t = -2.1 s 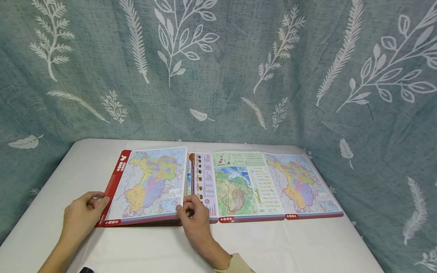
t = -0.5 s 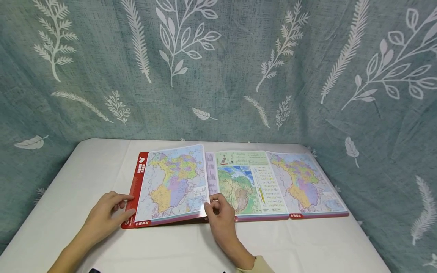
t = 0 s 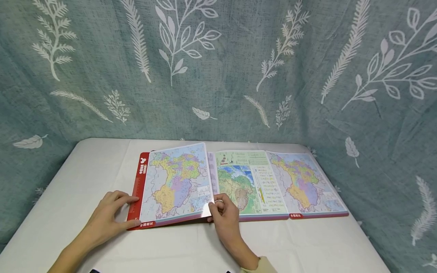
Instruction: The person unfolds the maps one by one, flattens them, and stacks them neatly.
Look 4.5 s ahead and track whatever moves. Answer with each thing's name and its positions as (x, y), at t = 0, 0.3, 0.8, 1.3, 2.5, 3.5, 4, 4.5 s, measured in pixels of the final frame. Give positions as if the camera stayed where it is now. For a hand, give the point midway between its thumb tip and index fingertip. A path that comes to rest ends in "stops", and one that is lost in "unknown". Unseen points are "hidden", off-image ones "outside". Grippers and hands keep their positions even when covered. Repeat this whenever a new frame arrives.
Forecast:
red-edged folding map: (173, 186) (175, 187) (179, 186) (180, 187) (181, 185) (180, 185) (182, 182) (187, 180)
left hand: (148, 208) (152, 211) (154, 212) (156, 212) (153, 207) stops
right hand: (215, 200) (217, 200) (221, 199) (224, 199) (221, 204) (219, 210) (223, 205) (230, 203)

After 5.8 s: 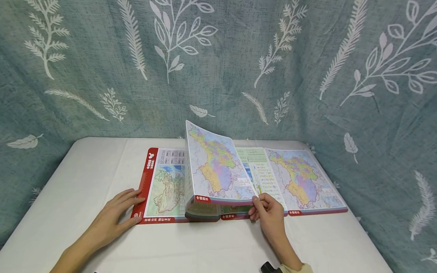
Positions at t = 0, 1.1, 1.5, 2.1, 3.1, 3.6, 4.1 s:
red-edged folding map: (201, 174) (221, 172) (226, 171) (233, 170) (240, 170) (244, 171) (247, 173)
right hand: (257, 198) (281, 193) (289, 193) (299, 193) (314, 194) (321, 193) (327, 194)

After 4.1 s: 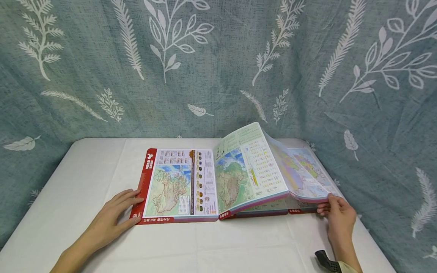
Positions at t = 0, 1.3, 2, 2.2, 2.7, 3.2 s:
red-edged folding map: (246, 171) (248, 174) (248, 178) (248, 181) stops
right hand: (327, 192) (338, 195) (343, 197) (345, 197) (352, 202) (352, 202)

